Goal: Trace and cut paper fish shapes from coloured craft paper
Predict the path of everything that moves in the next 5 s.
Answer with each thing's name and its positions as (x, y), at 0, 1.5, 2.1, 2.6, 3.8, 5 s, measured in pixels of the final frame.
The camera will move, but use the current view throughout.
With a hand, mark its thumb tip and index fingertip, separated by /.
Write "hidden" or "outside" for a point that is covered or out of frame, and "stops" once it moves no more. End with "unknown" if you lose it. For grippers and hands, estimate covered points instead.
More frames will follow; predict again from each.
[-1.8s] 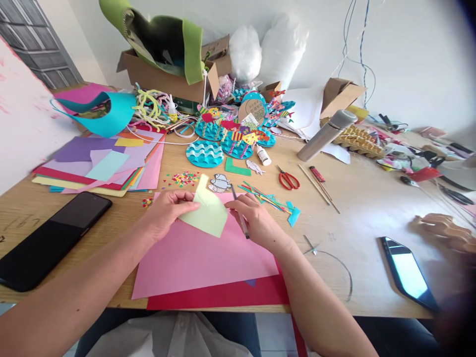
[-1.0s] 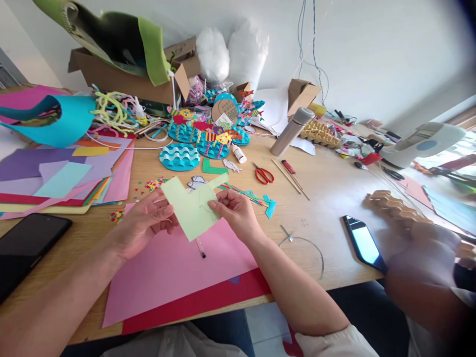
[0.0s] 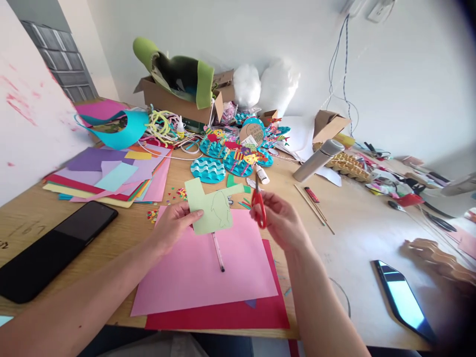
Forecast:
red-handled scissors: (258, 203) (239, 228) (239, 229) (243, 241) (258, 322) (229, 301)
light green paper sheet: (209, 209) (211, 214) (210, 215) (213, 223) (221, 232) (218, 230)
left hand: (208, 211)/(208, 209) (211, 217)/(210, 220) (212, 217)/(211, 219) (217, 228)/(217, 227) (218, 236)/(217, 237) (216, 233)/(213, 239)
right hand: (257, 201)/(258, 196) (229, 223)/(230, 229) (229, 221)/(231, 230) (234, 229)/(236, 243) (245, 300)/(242, 301) (213, 283)/(222, 292)

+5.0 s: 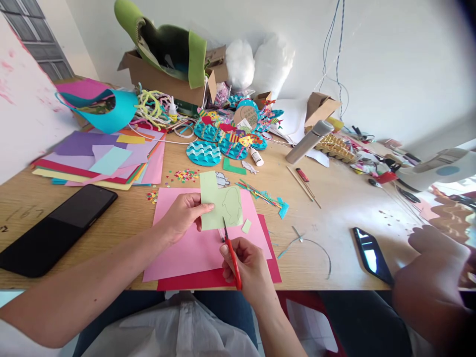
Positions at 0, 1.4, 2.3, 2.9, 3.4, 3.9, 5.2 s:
red-handled scissors: (233, 258) (229, 250) (228, 252) (230, 252) (230, 249) (230, 245) (248, 217)
light green paper sheet: (219, 203) (220, 211) (218, 217) (214, 219) (214, 222) (213, 223) (217, 208)
left hand: (218, 206)/(214, 212) (221, 214)/(219, 221) (222, 214)/(218, 221) (222, 218)/(218, 224) (223, 220)/(220, 226) (223, 220)/(220, 226) (223, 212)/(217, 218)
right hand: (218, 247)/(225, 256) (209, 245)/(218, 245) (208, 247)/(218, 250) (209, 247)/(216, 255) (214, 247)/(213, 247) (214, 245)/(222, 244) (233, 214)/(243, 210)

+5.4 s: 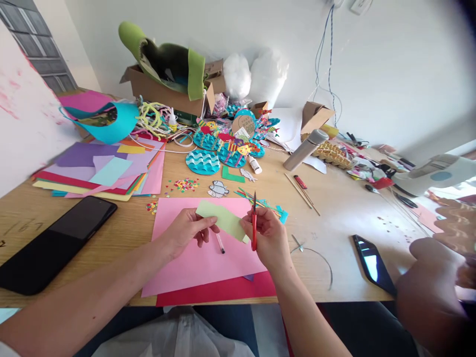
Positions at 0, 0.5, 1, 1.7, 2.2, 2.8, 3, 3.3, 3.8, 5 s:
red-handled scissors: (254, 224) (275, 209) (268, 219) (255, 217) (269, 215) (246, 205) (242, 205) (258, 178) (254, 169) (243, 173)
light green paper sheet: (223, 220) (213, 203) (117, 149) (110, 160) (106, 164) stops
light green piece with fish outline: (233, 234) (233, 234) (233, 234) (251, 220) (256, 212) (223, 204) (222, 203) (239, 175) (243, 170) (238, 174)
left hand: (220, 219)/(217, 226) (203, 202)/(202, 204) (119, 163)/(119, 158) (100, 172)/(100, 162) (149, 176)/(150, 166) (225, 212)/(223, 218) (225, 210)/(223, 214) (220, 202)/(216, 204) (226, 207)/(223, 207) (228, 178)/(224, 168)
right hand: (240, 221)/(250, 216) (257, 206)/(268, 203) (266, 220)/(266, 218) (260, 224)/(255, 217) (259, 219)/(266, 213) (232, 209)/(240, 202) (233, 206)/(240, 201) (246, 182)/(253, 177) (247, 172)/(253, 167) (243, 173)/(243, 172)

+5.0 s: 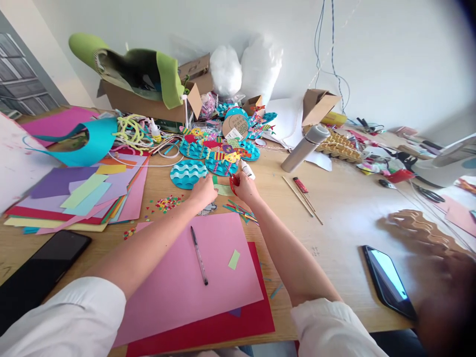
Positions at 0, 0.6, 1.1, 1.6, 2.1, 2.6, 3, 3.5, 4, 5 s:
red-handled scissors: (233, 183) (233, 184) (234, 183) (284, 193) (267, 299) outside outside outside outside (295, 316)
light green piece with fish outline: (223, 189) (227, 188) (225, 187) (242, 207) (235, 300) (223, 323) (240, 342) (256, 355) (274, 356) (277, 314)
dark green paper piece: (216, 180) (223, 184) (220, 179) (242, 187) (251, 281) (242, 311) (264, 333) (282, 351) (301, 352) (294, 319)
left hand: (216, 191)/(212, 179) (224, 184)/(220, 184) (219, 184)/(217, 174) (231, 191)/(235, 166) (233, 275)/(233, 259) (228, 287)/(225, 287) (248, 305)/(244, 305) (265, 318)/(256, 320) (282, 320)/(271, 320) (283, 288)/(273, 291)
right hand: (233, 183)/(233, 182) (232, 183)/(233, 182) (232, 184)/(233, 183) (261, 195)/(275, 186) (239, 293)/(260, 281) (253, 354)/(259, 332) outside/(256, 349) outside/(265, 355) (279, 354)/(278, 354) (282, 303)/(286, 313)

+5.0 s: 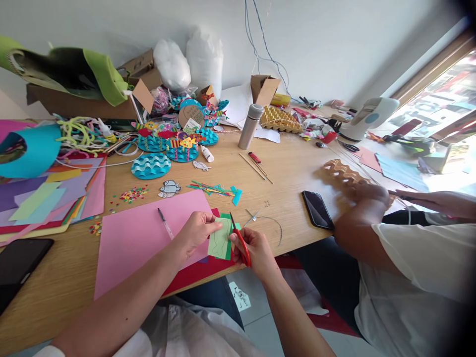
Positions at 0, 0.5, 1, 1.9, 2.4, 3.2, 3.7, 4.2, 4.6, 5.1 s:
red-handled scissors: (240, 242) (223, 225) (228, 229) (235, 234) (240, 223) (209, 223) (197, 230) (208, 220) (217, 208) (170, 230)
light green piece with fish outline: (219, 238) (200, 222) (193, 200) (185, 174) stops
small light green paper scrap: (200, 223) (200, 223) (200, 223) (200, 223) (200, 223) (200, 223) (208, 220) (216, 217) (222, 215) (229, 216)
dark green paper piece: (228, 235) (198, 207) (187, 191) (174, 171) stops
small dark green paper scrap: (238, 227) (238, 227) (238, 227) (238, 230) (236, 219) (206, 221) (198, 237) (206, 228) (213, 222) (222, 214)
left hand: (228, 224)/(224, 231) (200, 209)/(197, 212) (133, 208)/(140, 209) (138, 217)/(140, 214) (138, 218)/(140, 214) (145, 219)/(148, 218) (129, 229)/(134, 228) (145, 246)/(149, 243) (144, 263)/(152, 257) (150, 278)/(156, 266)
right hand: (228, 234)/(237, 244) (204, 228)/(219, 222) unknown

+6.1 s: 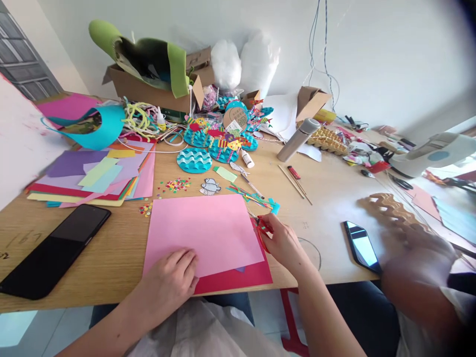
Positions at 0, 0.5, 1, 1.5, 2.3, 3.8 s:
red-handled scissors: (261, 229) (269, 254) (272, 246) (276, 265) (257, 283) (215, 184)
large pink paper sheet: (200, 235) (201, 234) (203, 226) (201, 236) (190, 251) (187, 251)
left hand: (193, 270)/(198, 260) (187, 273)/(198, 260) (187, 251)/(198, 245) (175, 263)/(188, 255) (167, 286)/(181, 281) (210, 268)/(213, 266)
right hand: (259, 228)/(259, 225) (268, 254)/(269, 250) (271, 251)/(271, 245) (276, 267)/(271, 261) (257, 283)/(254, 280) (215, 188)/(214, 181)

